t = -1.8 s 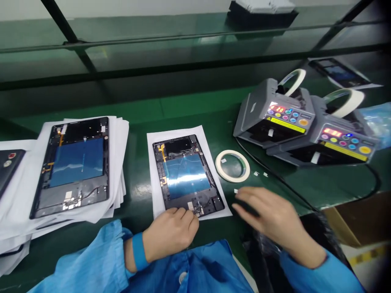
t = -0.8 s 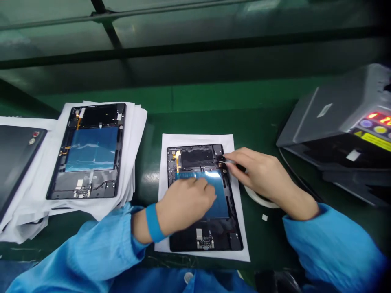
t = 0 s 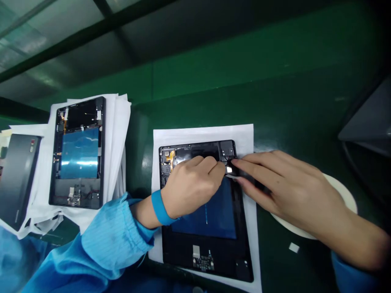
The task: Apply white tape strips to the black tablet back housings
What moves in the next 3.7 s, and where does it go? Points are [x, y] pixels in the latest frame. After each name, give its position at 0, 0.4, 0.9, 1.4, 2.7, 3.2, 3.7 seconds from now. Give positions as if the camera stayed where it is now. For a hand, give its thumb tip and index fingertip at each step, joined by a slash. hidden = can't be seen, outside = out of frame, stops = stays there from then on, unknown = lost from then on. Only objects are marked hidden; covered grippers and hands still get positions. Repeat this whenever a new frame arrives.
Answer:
white tape strip: [231, 177] [227, 179] [220, 183] [223, 186] [218, 162] [218, 163] [216, 167]
left hand: [218, 169]/[215, 175] [217, 169]/[216, 174] [219, 167]/[217, 170] [216, 175]/[216, 176] [214, 174]/[211, 182] stops
right hand: [240, 178]/[233, 165] [234, 177]/[228, 161] [231, 186]/[226, 170] [231, 187]/[225, 173] [234, 168]/[232, 163] [233, 168]/[232, 162] [230, 170]/[229, 165]

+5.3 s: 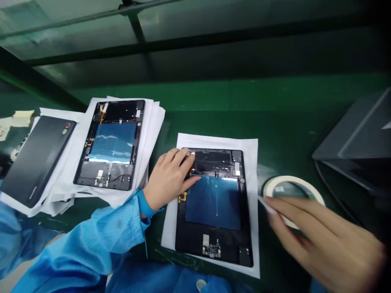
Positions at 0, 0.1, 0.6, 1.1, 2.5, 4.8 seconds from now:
black tablet back housing on white paper sheet: [213, 203] [213, 203] [213, 203] [213, 203] [212, 206] [111, 142]
white tape strip: hidden [225, 177] [197, 156] [196, 156] [105, 105] [105, 105]
left hand: [197, 176]/[192, 156] [198, 176]/[194, 156] [193, 175]/[189, 159] [192, 175]/[189, 159] [177, 205]/[177, 192] [201, 225]/[195, 218]

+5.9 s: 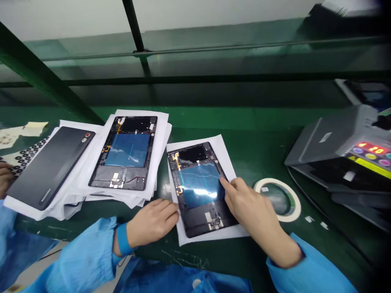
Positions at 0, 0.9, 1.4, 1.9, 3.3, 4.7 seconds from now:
black tablet back housing on white paper sheet: [200, 186] [201, 197] [201, 196] [205, 202] stops
white tape strip: hidden outside outside hidden [222, 164] [212, 154]
left hand: [174, 216]/[175, 217] [185, 197]/[185, 182] [192, 192]/[194, 180] [211, 191]/[207, 186] [219, 164]/[217, 169] [216, 170]/[215, 172]

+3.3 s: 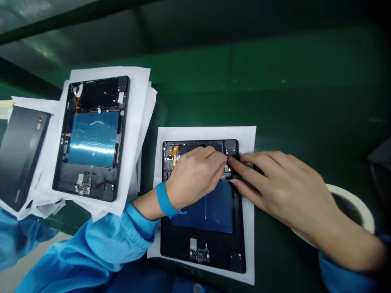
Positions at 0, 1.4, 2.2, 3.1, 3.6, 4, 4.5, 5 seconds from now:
white tape strip: [227, 180] [218, 163] hidden [201, 189] [158, 154] [159, 155] [160, 156] [167, 153]
left hand: [224, 163]/[221, 167] [218, 173]/[217, 171] [215, 180]/[214, 179] [171, 203]/[175, 195] [168, 200]/[173, 193] [169, 200]/[173, 194] [169, 200]/[174, 194] [172, 204]/[176, 197]
right hand: [236, 176]/[233, 161] [237, 166]/[232, 157] [228, 180]/[222, 168] [223, 185]/[215, 173] [173, 155]/[168, 148] [172, 156]/[170, 150] [169, 157]/[167, 153] [174, 164]/[171, 154]

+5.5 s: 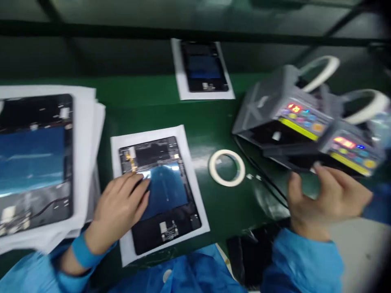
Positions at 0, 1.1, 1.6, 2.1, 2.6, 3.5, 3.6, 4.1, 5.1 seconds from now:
black tablet back housing on white paper sheet: [203, 67] [203, 67] [203, 67] [203, 67] [203, 67] [203, 67] [203, 67] [203, 67] [128, 74]
white tape strip: [277, 136] [230, 155] [176, 166] [172, 150] [167, 148] [167, 149] [166, 151] hidden hidden
left hand: [147, 189]/[152, 181] [158, 183]/[156, 179] [175, 158]/[171, 161] [173, 156]/[172, 161] [171, 156]/[171, 162] [170, 156]/[170, 162] [170, 157]/[170, 163] [175, 176]/[172, 175] [174, 156]/[169, 157]

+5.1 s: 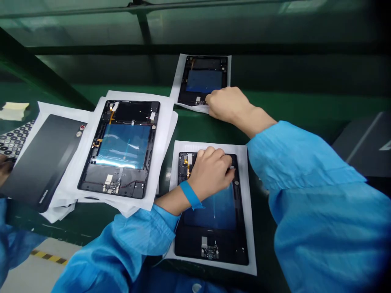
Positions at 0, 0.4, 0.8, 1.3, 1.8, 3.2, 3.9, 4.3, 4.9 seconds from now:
black tablet back housing on white paper sheet: [203, 81] [207, 107] [214, 147] [222, 202] [223, 205] stops
white tape strip: [385, 146] [385, 146] [385, 146] [385, 146] outside [259, 182] [257, 167] [253, 168] [253, 167]
left hand: [233, 170]/[225, 169] [232, 172]/[227, 171] [187, 192]/[193, 182] [218, 238]/[217, 227] [223, 228]/[220, 221] [250, 172]/[243, 176] [244, 172]/[240, 177] stops

